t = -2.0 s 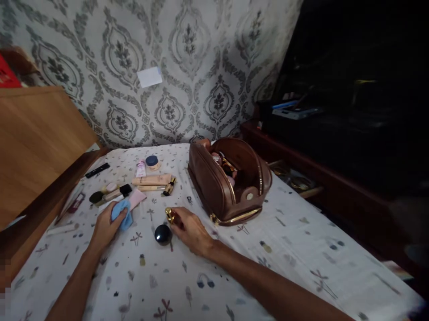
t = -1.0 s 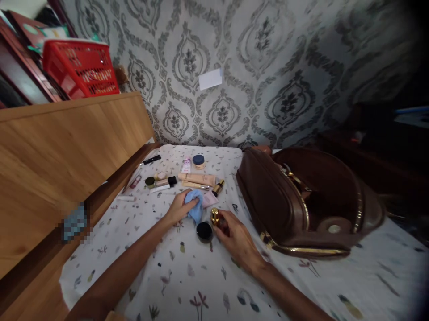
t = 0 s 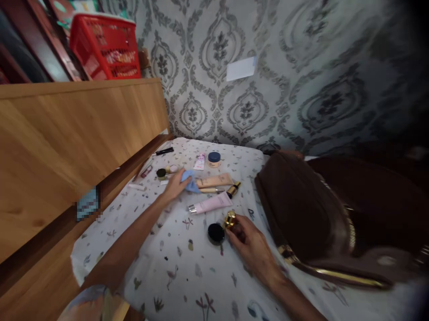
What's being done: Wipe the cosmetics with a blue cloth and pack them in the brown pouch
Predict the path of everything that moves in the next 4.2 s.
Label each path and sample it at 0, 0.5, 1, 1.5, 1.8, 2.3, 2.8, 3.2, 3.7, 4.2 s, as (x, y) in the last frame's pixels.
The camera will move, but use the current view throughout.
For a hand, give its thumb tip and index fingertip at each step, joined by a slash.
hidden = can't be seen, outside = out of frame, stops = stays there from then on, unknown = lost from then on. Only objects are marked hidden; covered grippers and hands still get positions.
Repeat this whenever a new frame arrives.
blue cloth: (190, 181) (153, 171) (146, 171) (141, 170) (138, 170) (147, 169) (159, 155) (159, 157) (157, 165) (158, 175)
black tube with silver cap: (164, 151) (164, 151) (164, 151) (164, 151) (164, 151) (164, 151) (164, 151) (163, 150) (164, 155) (171, 172)
left hand: (189, 176)/(186, 177) (155, 172)/(152, 171) unknown

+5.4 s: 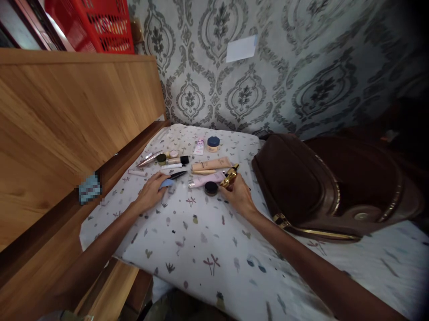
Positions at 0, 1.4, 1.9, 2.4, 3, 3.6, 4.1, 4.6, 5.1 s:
blue cloth: (168, 184) (183, 223) (212, 214) (196, 190) (217, 203) (191, 197) (182, 182) (205, 195) (190, 191)
black tube with silver cap: (177, 176) hidden (241, 191) (222, 202) (217, 203) (212, 205) (211, 202) (214, 204) (213, 206)
small gold bottle: (229, 179) hidden (239, 185) stops
left hand: (164, 186)/(172, 178) (182, 223)/(189, 214) (210, 206)/(211, 204) (191, 184)/(190, 180) (223, 221)/(232, 211) (192, 200)/(198, 201) (186, 181)/(188, 178) (204, 205)/(207, 202) (190, 191)/(185, 193)

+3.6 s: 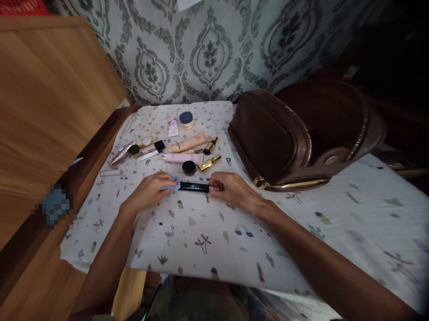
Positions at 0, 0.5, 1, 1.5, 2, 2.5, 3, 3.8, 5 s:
blue cloth: (172, 185) (156, 172) (184, 179) (167, 179) (188, 189) (175, 200) (181, 197) (175, 195) (175, 197)
black tube with silver cap: (194, 186) (190, 184) (193, 187) (192, 189) (186, 202) (191, 185) (196, 181) (190, 183) (192, 186)
left hand: (173, 188)/(180, 186) (160, 170)/(162, 167) (184, 190)/(187, 185) (167, 179)/(162, 182) (197, 192)/(203, 188) (182, 195)/(187, 182) (189, 194)/(191, 181) (181, 193)/(184, 183) (183, 196)/(185, 185)
right hand: (210, 193)/(213, 191) (206, 181)/(210, 184) (200, 189)/(204, 188) (205, 177)/(210, 182) (201, 192)/(198, 191) (212, 172)/(209, 166) (209, 174)/(205, 172) (213, 171)/(208, 168) (218, 162)/(208, 171)

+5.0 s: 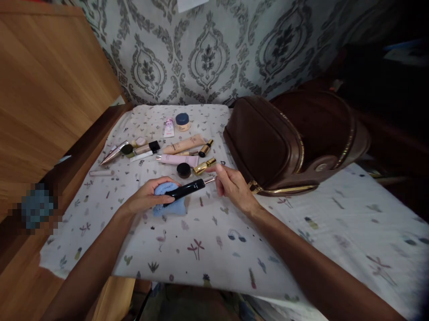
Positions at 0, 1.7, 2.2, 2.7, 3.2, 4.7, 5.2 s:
blue cloth: (169, 200) (315, 172) (313, 171) (311, 172) (312, 174) (305, 177) (313, 176)
black tube with silver cap: (186, 189) outside (324, 87) (278, 107) (296, 105) stops
left hand: (177, 199)/(179, 188) (295, 165)/(326, 141) (296, 164)/(322, 140) (303, 162)/(314, 144) (300, 164)/(317, 143) (295, 167)/(310, 147) (293, 168)/(326, 141)
right hand: (214, 165)/(204, 174) outside (319, 78)/(321, 81) (280, 110)/(269, 110) (338, 81)/(325, 92) (266, 166)/(271, 166) unknown

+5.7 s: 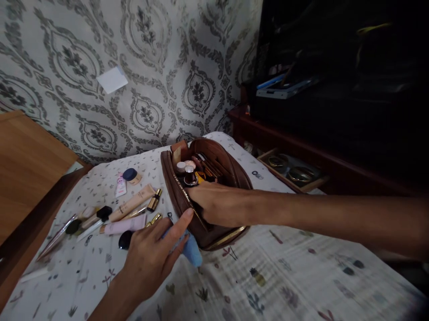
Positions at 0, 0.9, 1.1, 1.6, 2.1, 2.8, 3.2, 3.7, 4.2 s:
blue cloth: (191, 250) (191, 249) (191, 249) (191, 249) (186, 248) (189, 246) (188, 242) (170, 262) (137, 240)
left hand: (184, 234)/(192, 211) (184, 235)/(192, 209) (184, 234)/(191, 210) (184, 235)/(191, 211) (183, 236)/(190, 212) (182, 234)/(191, 209) (179, 239)/(184, 214) (156, 259)/(166, 250) (126, 239)/(129, 228)

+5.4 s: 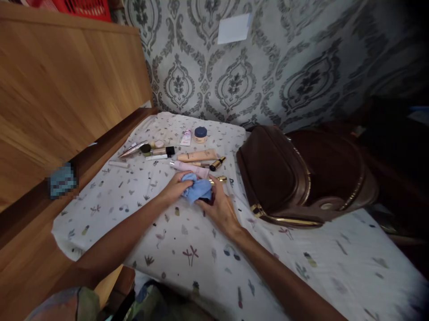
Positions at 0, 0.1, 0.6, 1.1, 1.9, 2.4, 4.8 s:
blue cloth: (197, 188) (196, 186) (201, 189) (201, 189) (200, 189) (301, 193) (293, 197)
round black jar: (206, 199) (205, 196) (210, 187) (209, 188) (216, 194) (389, 193) hidden
left hand: (194, 184)/(198, 181) (191, 179)/(193, 176) (209, 199)/(213, 179) (210, 197)/(212, 180) (204, 190)/(210, 181) (288, 186)/(339, 172) (282, 188)/(322, 182)
right hand: (198, 199)/(207, 175) (196, 198)/(208, 174) (208, 190)/(210, 179) (208, 190)/(207, 183) (209, 199)/(210, 187) (378, 202)/(363, 180) unknown

